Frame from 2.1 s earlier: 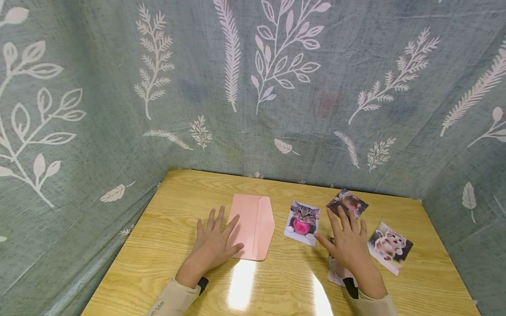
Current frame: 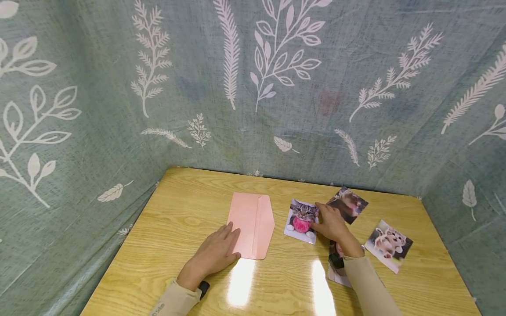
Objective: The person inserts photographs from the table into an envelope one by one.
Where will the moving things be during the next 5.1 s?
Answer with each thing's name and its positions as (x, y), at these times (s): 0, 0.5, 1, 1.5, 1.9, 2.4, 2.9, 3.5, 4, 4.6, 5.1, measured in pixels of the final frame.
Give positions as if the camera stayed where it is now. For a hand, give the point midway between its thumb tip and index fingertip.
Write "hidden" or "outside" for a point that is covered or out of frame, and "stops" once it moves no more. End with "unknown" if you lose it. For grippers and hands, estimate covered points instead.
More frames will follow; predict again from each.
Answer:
photo of tabby cat with pink heart: (301, 221) (302, 221) (303, 220) (304, 218) (304, 215) (299, 214) (288, 215) (278, 218) (271, 221) (266, 224) (263, 226)
right hand: (308, 214) (309, 214) (314, 212) (315, 207) (317, 202) (311, 200) (298, 201) (286, 204) (280, 206) (272, 208) (267, 209)

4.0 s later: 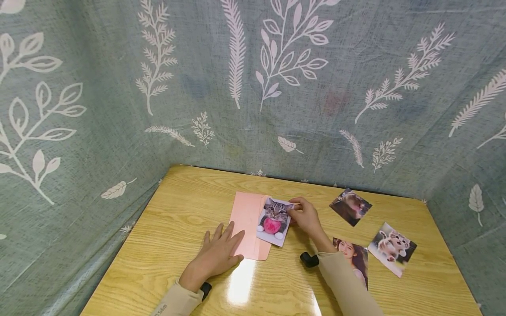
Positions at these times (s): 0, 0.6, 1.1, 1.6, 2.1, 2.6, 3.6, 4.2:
photo of tabby cat with pink heart: (274, 221) (269, 224) (266, 226) (264, 226) stops
right hand: (283, 207) (275, 208) (270, 209) (264, 209) (260, 209) (263, 209) (269, 213) (266, 213)

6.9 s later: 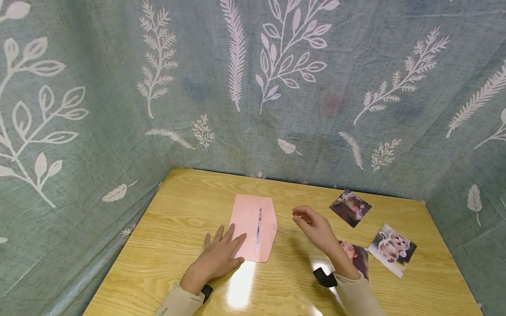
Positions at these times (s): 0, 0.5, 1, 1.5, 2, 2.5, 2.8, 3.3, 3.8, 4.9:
photo of woman in white top: (355, 261) (355, 261) (355, 261) (355, 261) (355, 261) (355, 261) (352, 269) (351, 268) (353, 265) (338, 254)
right hand: (287, 214) (321, 224) (344, 236) (354, 246) (356, 254) (355, 257) (355, 257) (358, 257) (365, 250) (350, 238)

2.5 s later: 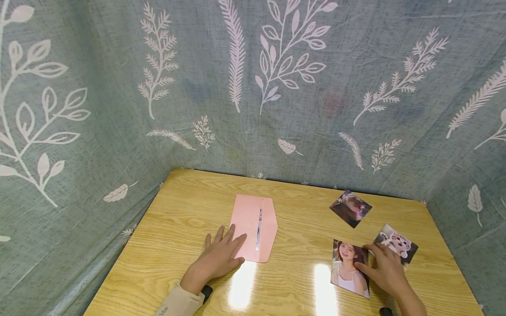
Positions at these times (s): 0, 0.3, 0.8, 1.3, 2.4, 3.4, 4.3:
photo of woman in white top: (350, 268) (351, 269) (350, 268) (351, 264) (337, 253) (305, 236) (285, 227)
right hand: (355, 257) (355, 257) (359, 258) (366, 250) (350, 238) (320, 223) (299, 212)

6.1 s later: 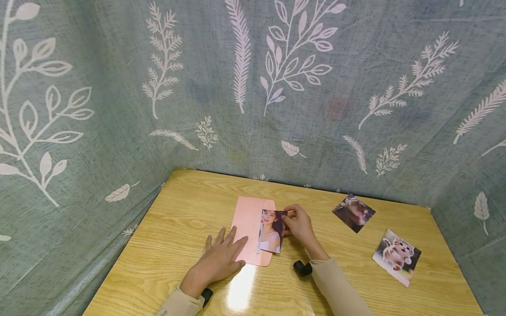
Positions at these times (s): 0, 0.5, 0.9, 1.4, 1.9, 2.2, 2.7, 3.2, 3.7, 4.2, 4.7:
right hand: (277, 215) (272, 214) (267, 214) (263, 214) (260, 214) (265, 213) (271, 220) (269, 222) (268, 221) (263, 222) (260, 222)

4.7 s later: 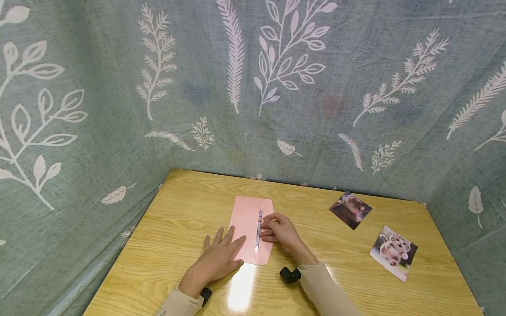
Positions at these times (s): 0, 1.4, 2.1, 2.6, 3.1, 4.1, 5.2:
right hand: (257, 221) (299, 220) (356, 222) (390, 229) (406, 242) (404, 250) (409, 239)

